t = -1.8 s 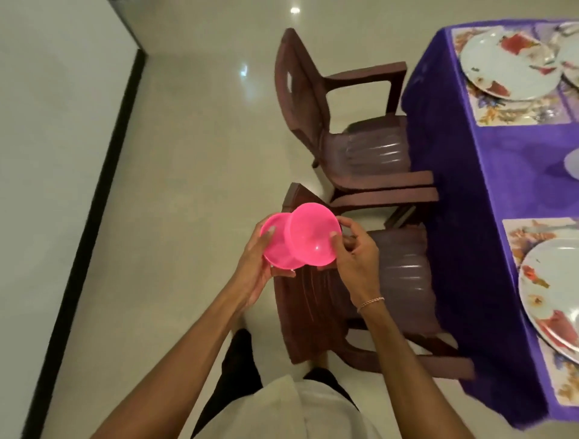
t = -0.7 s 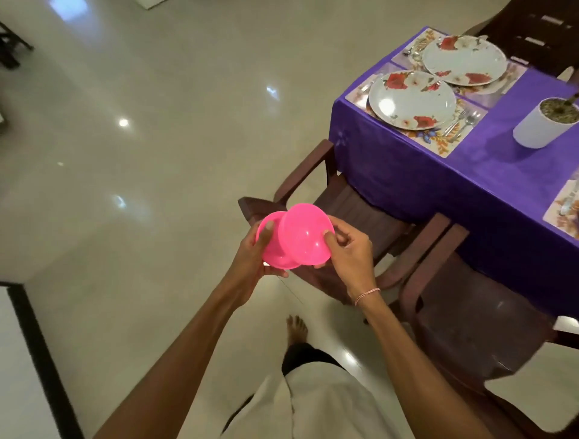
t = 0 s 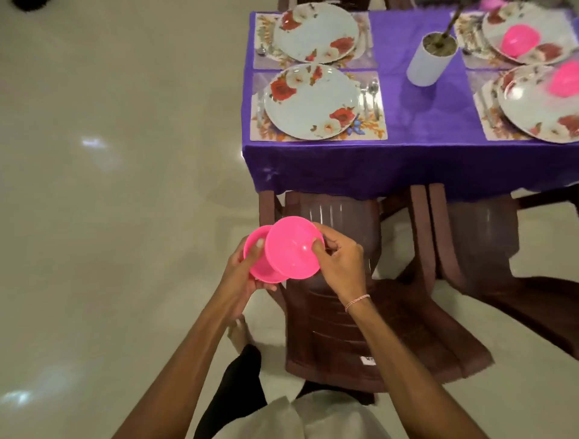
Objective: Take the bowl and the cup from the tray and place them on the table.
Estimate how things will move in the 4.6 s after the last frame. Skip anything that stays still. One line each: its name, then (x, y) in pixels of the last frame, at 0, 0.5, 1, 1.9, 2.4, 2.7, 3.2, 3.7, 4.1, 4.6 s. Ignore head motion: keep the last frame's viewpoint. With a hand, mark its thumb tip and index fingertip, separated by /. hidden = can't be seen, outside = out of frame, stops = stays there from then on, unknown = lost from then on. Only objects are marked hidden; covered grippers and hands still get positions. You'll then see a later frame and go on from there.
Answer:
pink plastic bowl: (294, 247) (241, 199) (258, 117) (330, 74) stops
pink plastic bowl: (262, 255) (202, 190) (225, 96) (280, 51) (284, 41) (284, 39) (292, 31) (297, 36) stops
left hand: (266, 241)/(270, 234) (200, 177)/(224, 182) (226, 75)/(242, 93) (282, 33)/(285, 46) (287, 25)/(291, 36) (287, 23)/(290, 33) (293, 13)/(295, 24) (292, 23)/(300, 28) (291, 28)/(300, 31) (288, 28)/(297, 33)
right hand: (315, 240)/(313, 222) (259, 197)/(260, 179) (272, 113)/(278, 104) (333, 82)/(345, 83) (337, 79)/(349, 83) (346, 73)/(351, 89) (297, 38)/(309, 38) (302, 43)/(314, 40) (299, 48)/(311, 49) (297, 47)/(310, 51)

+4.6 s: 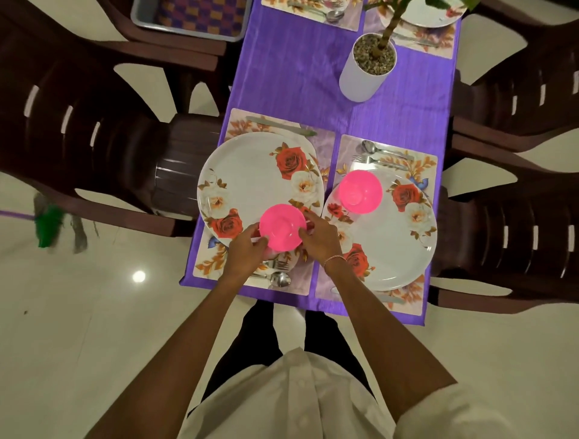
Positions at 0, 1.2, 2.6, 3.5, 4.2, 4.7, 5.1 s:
left hand: (266, 236)/(262, 221) (116, 157)/(97, 119) outside outside outside outside outside
right hand: (302, 229)/(301, 210) (180, 162)/(208, 140) outside outside outside outside outside

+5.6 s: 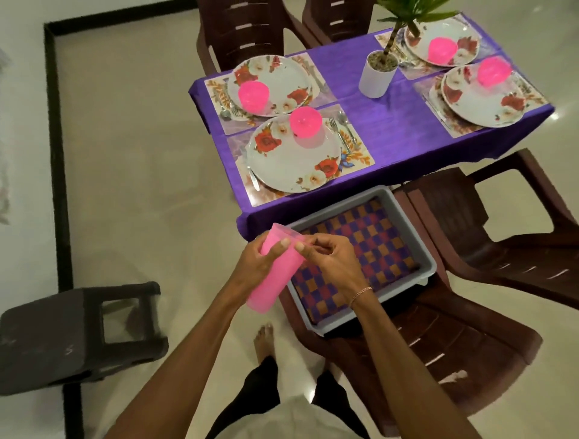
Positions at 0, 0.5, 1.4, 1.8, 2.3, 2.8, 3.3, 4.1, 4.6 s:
translucent pink cup: (288, 235) (272, 195) (346, 80) (382, 88) stops
translucent pink cup: hidden hidden hidden hidden hidden (251, 27) (235, 2) outside (343, 27)
translucent pink cup: (274, 272) (235, 244) (281, 108) (289, 99) (285, 79) (235, 42) (219, 22) outside outside
left hand: (288, 239)/(286, 237) (255, 208)/(263, 210) (301, 84)/(302, 96) (305, 74)/(306, 93) (304, 61)/(305, 75) (246, 37)/(262, 46) (226, 14)/(244, 24) outside outside
right hand: (296, 244)/(299, 252) (288, 194)/(288, 200) (345, 79)/(350, 93) (369, 87)/(378, 94) (367, 60)/(376, 69) (242, 44)/(266, 30) (227, 15)/outside outside (337, 32)/(361, 35)

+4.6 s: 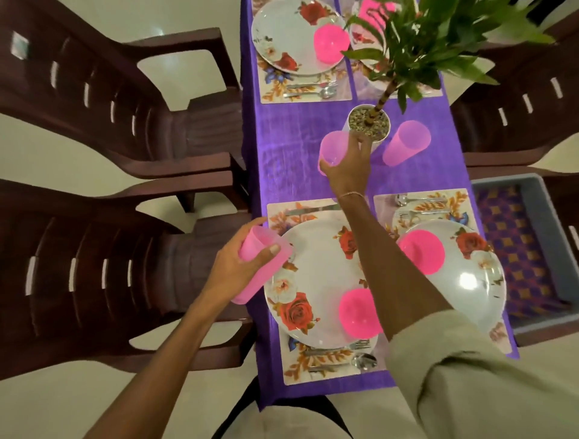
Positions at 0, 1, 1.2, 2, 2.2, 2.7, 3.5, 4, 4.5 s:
translucent pink cup: (262, 243) (283, 251) (263, 255) outside outside outside outside outside outside
translucent pink cup: (260, 268) (279, 277) (256, 283) outside outside outside outside outside outside
left hand: (278, 244)/(265, 217) (295, 255)/(282, 229) (267, 249)/(265, 245) outside outside outside outside outside outside
right hand: (319, 161)/(349, 135) (319, 149)/(359, 120) (285, 181)/(286, 172) outside outside outside outside outside outside

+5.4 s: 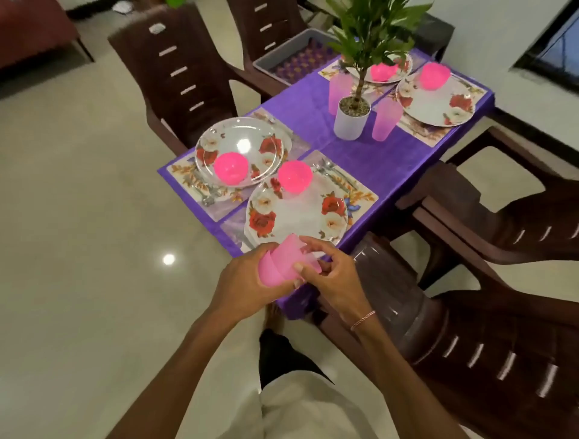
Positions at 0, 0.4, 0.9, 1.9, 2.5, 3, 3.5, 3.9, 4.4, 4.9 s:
translucent pink cup: (295, 257) (308, 166) (361, 130) (351, 134) stops
translucent pink cup: (274, 270) (281, 177) (291, 137) (283, 140) (289, 127) (316, 102) (315, 109) stops
left hand: (302, 279)/(277, 240) (299, 178)/(287, 160) (304, 129)/(305, 127) (291, 130)/(296, 132) (287, 130)/(293, 114) (292, 115)/(305, 95) (293, 123)/(304, 107) (262, 111)/(265, 101) (165, 91)/(160, 68) (90, 44)/(91, 24)
right hand: (296, 262)/(306, 237) (311, 155)/(321, 146) (345, 127)/(378, 122) (336, 131)/(369, 124) (278, 115)/(300, 117) (303, 102)/(328, 91) (302, 109)/(329, 97) (283, 99)/(302, 90) (188, 97)/(209, 82) (111, 51)/(134, 38)

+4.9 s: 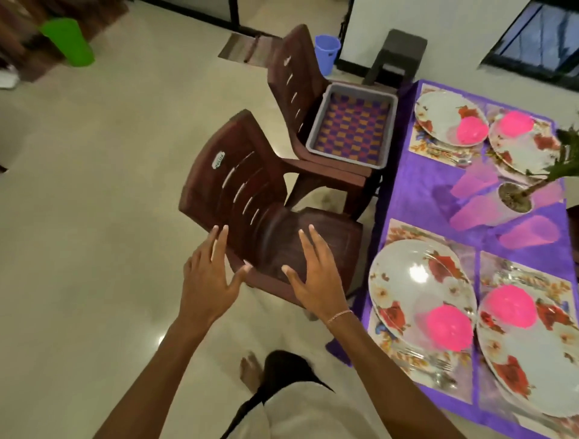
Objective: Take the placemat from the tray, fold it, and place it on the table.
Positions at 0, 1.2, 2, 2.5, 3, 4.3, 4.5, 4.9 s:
purple and orange checkered placemat: (352, 128) (352, 128) (352, 128) (352, 128) (354, 127) (385, 51) (393, 36) (442, 4)
left hand: (246, 264)/(222, 228) (243, 94)/(257, 73) (317, 44)/(326, 42) (333, 67)/(342, 73) (333, 71)/(345, 83) (402, 33)/(402, 35) (423, 13)/(421, 16) outside
right hand: (286, 263)/(303, 230) (248, 104)/(276, 107) (318, 61)/(327, 72) (335, 81)/(334, 81) (339, 92)/(336, 97) (393, 6)/(394, 8) outside outside

